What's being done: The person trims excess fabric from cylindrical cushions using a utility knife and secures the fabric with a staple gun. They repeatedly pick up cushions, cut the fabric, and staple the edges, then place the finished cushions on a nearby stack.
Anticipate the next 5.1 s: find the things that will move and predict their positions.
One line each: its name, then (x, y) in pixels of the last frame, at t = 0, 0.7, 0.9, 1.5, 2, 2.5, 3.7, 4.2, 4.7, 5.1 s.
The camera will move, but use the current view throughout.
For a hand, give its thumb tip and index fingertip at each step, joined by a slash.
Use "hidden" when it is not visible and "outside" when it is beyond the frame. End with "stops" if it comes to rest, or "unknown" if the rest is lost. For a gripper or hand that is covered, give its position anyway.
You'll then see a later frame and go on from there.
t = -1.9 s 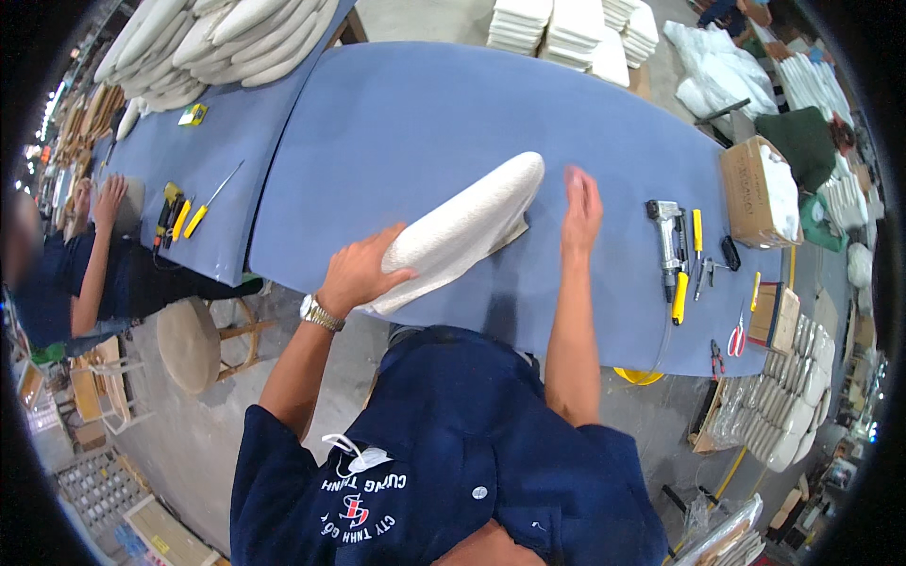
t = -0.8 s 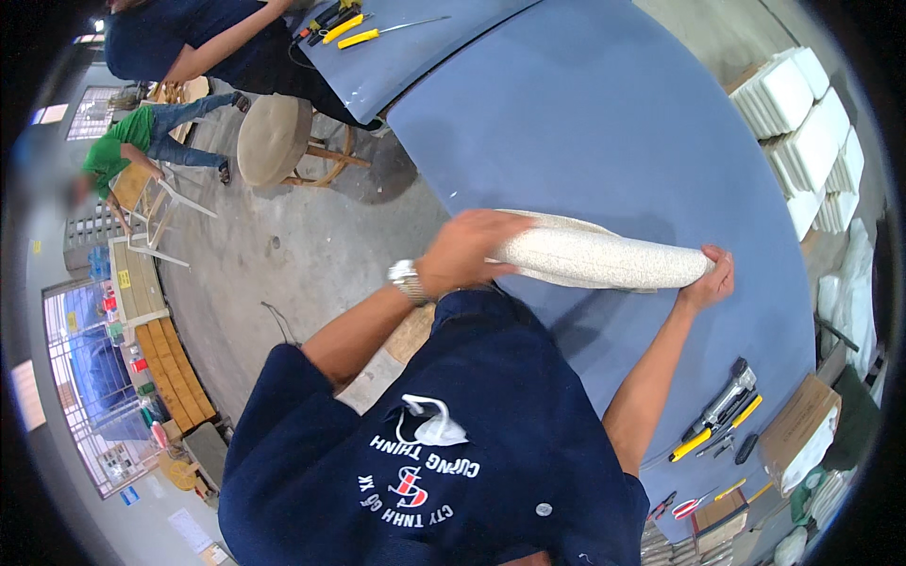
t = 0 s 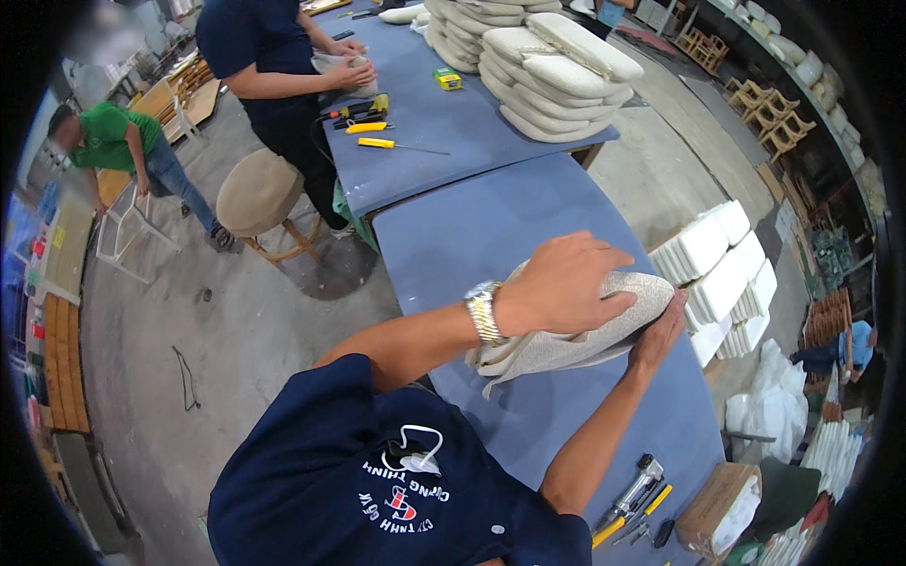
beige fabric-covered cushion: (578, 333) (617, 353) (624, 361) (586, 382) (537, 371) (540, 380) (553, 296) (539, 289) (540, 298) (549, 315)
left hand: (626, 302)/(618, 262) (623, 375)/(634, 296) (608, 393)/(626, 322) (602, 335)/(614, 322) (583, 314)/(585, 309) (585, 354)/(594, 334) (558, 272)/(566, 279) (526, 246)/(548, 263) (540, 239)/(563, 265) (593, 280)/(606, 287)
right hand: (678, 294)/(654, 282) (695, 291)/(665, 288) (697, 301)/(666, 294) (659, 323)/(646, 311) (639, 316)/(632, 305) (631, 334)/(625, 330) (589, 284)/(580, 287) (568, 273)/(562, 274) (578, 289)/(573, 293) (590, 309)/(585, 312)

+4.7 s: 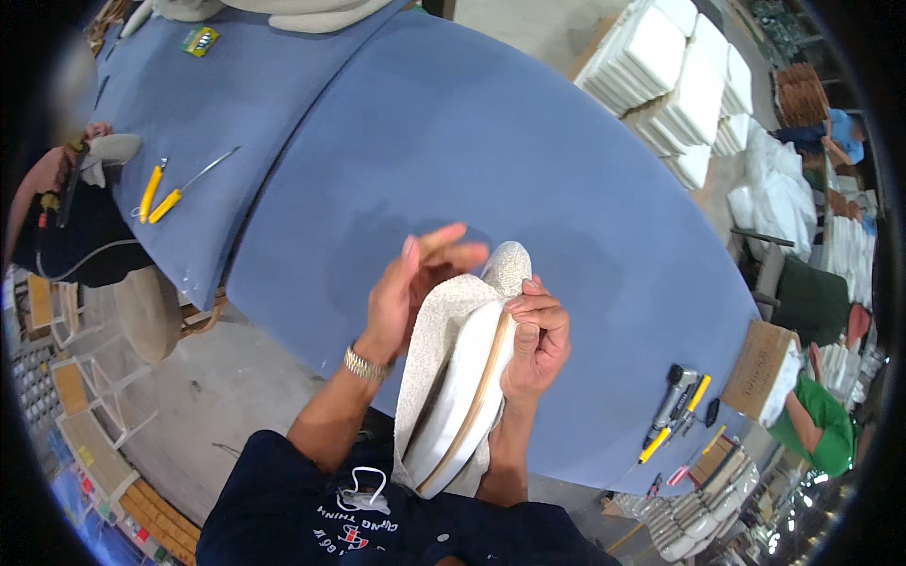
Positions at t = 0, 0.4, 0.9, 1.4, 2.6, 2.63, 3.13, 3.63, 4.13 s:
beige fabric-covered cushion: (462, 375) (487, 386) (524, 378) (532, 371) (529, 352) (530, 352) (514, 353) (509, 357) (507, 359)
silver pneumatic staple gun: (674, 398) (674, 398) (674, 398) (682, 389) (638, 332) (635, 331) (614, 308) (608, 303) (632, 328)
left hand: (415, 242)/(478, 254) (542, 278)/(568, 258) (563, 297)/(572, 248) (562, 295)/(579, 234) (568, 318)/(594, 236) (568, 317)/(593, 235) (585, 217)/(576, 255) (592, 213)/(565, 251) (578, 206)/(554, 218)
right hand: (520, 321)/(514, 318) (552, 339)/(545, 333) (612, 357)/(625, 346) (674, 388)/(689, 379) (633, 358)/(623, 285) (631, 354)/(621, 285) (611, 333)/(603, 261) (603, 333)/(592, 250) (611, 347)/(634, 307)

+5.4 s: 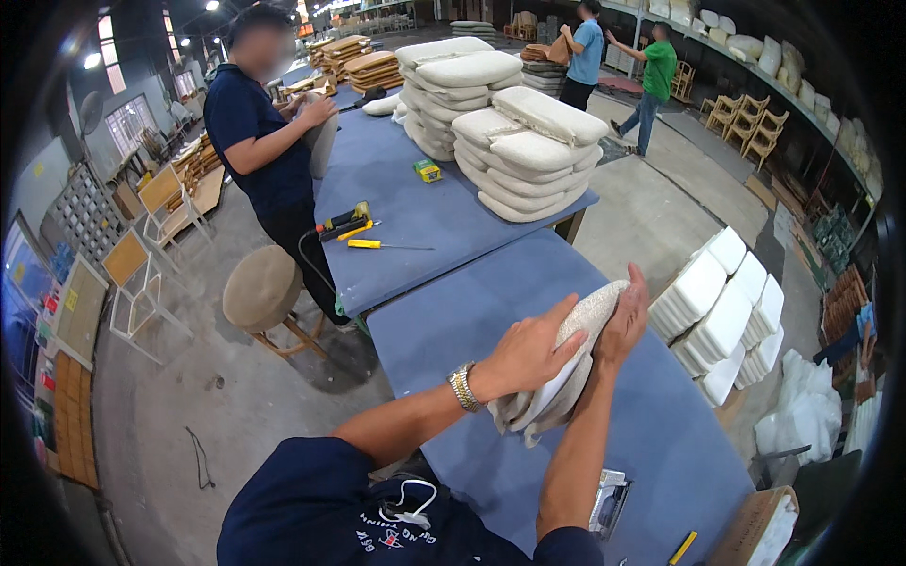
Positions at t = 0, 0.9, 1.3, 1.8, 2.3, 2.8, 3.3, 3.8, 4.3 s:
beige fabric-covered cushion: (563, 361) (559, 370) (476, 380) (478, 424) (520, 428) (535, 426) (523, 421) (576, 413) (493, 374)
left hand: (582, 339)/(569, 300) (538, 378)/(534, 321) (421, 409)/(418, 349) (402, 456)/(403, 415) (494, 451)/(497, 408) (568, 420)/(566, 383) (599, 409)/(597, 383) (583, 339)/(600, 321) (524, 273)/(520, 301)
right hand: (633, 288)/(632, 267) (682, 350)/(707, 323) (556, 375)/(568, 360) (610, 374)/(583, 373) (612, 386)/(605, 375) (603, 394)/(591, 381) (610, 392)/(594, 390) (602, 388)/(625, 368) (499, 402)/(534, 366)

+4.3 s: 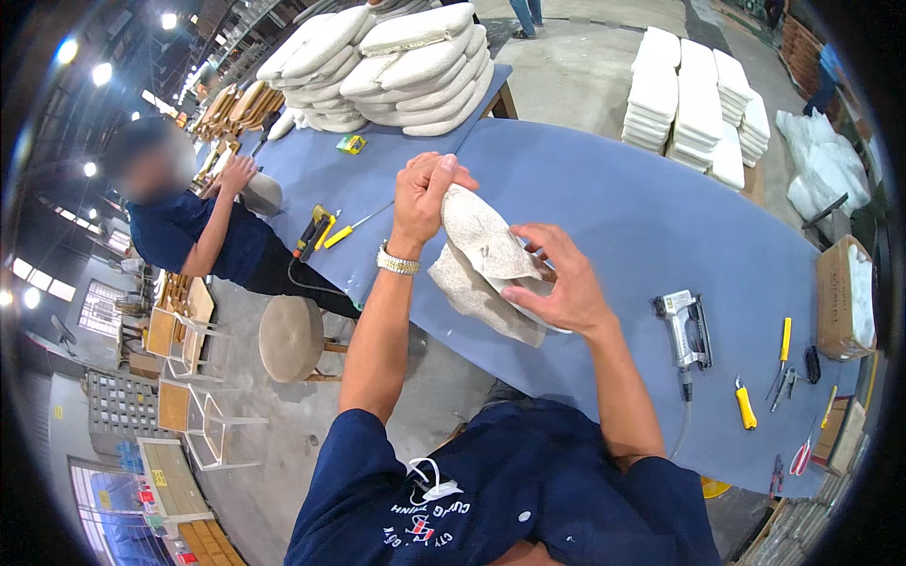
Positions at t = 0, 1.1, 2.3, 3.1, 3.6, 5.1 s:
beige fabric-covered cushion: (488, 262) (518, 275) (572, 298) (565, 296) (556, 293) (557, 301)
left hand: (453, 157)/(471, 184) (476, 216)/(468, 177) (559, 244)/(546, 233) (545, 273)/(536, 259) (562, 301)/(531, 247) (572, 194)/(579, 195)
right hand: (511, 283)/(520, 231) (640, 172)/(590, 134) (571, 222)/(570, 224) (560, 193)/(565, 195) (545, 190)/(561, 184) (575, 212)/(581, 219)

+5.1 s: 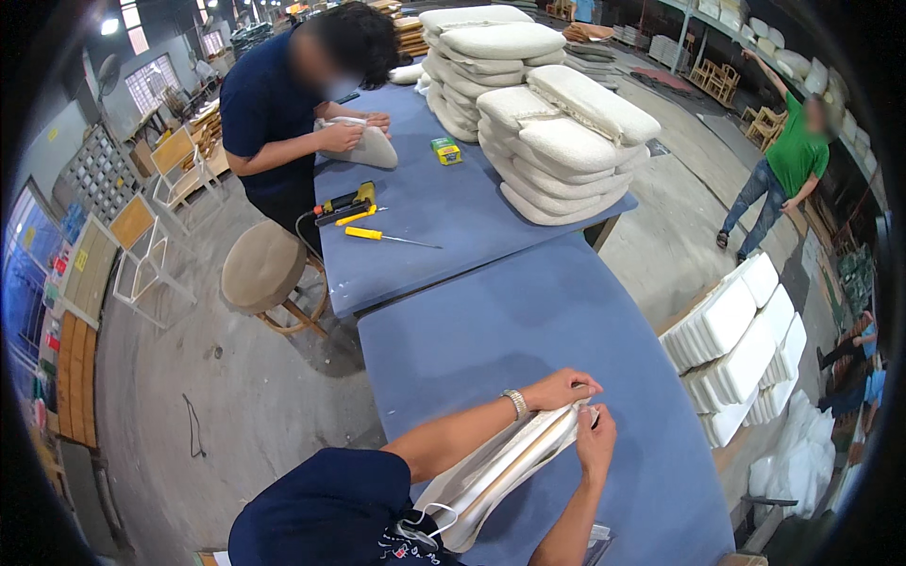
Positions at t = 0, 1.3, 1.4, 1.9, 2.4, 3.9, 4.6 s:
beige fabric-covered cushion: (503, 467) (524, 436) (521, 433) (512, 438) (515, 439) (520, 442) (516, 464)
silver pneumatic staple gun: (597, 543) (597, 543) (597, 543) (597, 543) (587, 543) (595, 414) (599, 403)
left hand: (595, 393)/(599, 393) (583, 382)/(590, 392) (582, 380)/(589, 390) (568, 398)/(589, 388) (565, 402)/(593, 381) (587, 387)/(602, 391) (608, 380)/(593, 407)
right hand: (584, 410)/(583, 417) (569, 400)/(571, 409) (558, 402)/(562, 409) (553, 441)/(560, 435) (566, 559)/(608, 541) (588, 441)/(599, 397) (599, 434)/(600, 392)

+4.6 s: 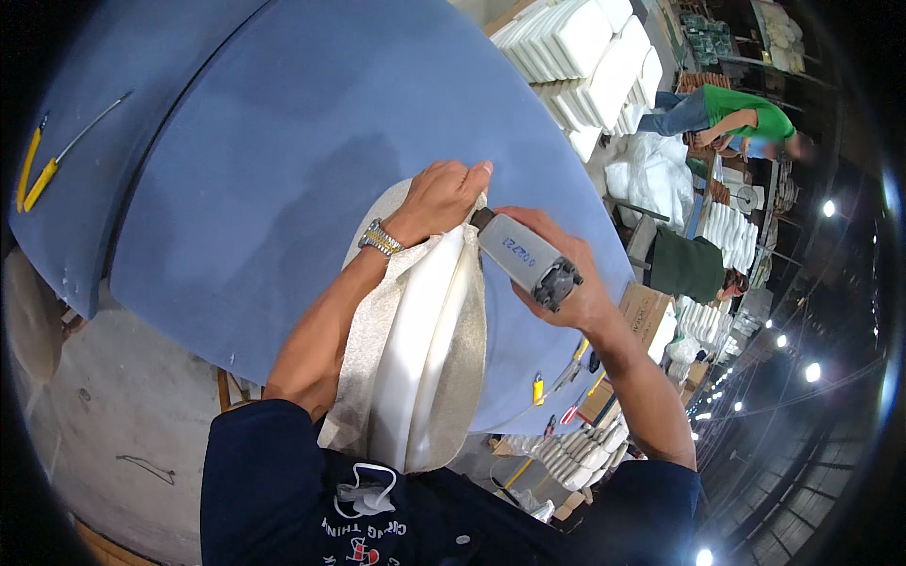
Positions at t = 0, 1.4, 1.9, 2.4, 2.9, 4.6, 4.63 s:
beige fabric-covered cushion: (413, 333) (547, 401) (563, 437) (514, 431) (491, 417) (426, 314) (427, 310)
silver pneumatic staple gun: (524, 258) (494, 336) (502, 342) stops
left hand: (489, 169)/(469, 202) (609, 371)/(658, 290) (575, 451)/(607, 403) (552, 471)/(585, 404) (499, 503)/(515, 434) (333, 397)/(346, 340) (335, 396)/(348, 339)
right hand: (520, 279)/(502, 215) (537, 356)/(545, 335) (678, 373)/(700, 328) (680, 303)/(586, 296) (666, 279)/(539, 260) (365, 342)/(432, 327) (366, 341)/(437, 328)

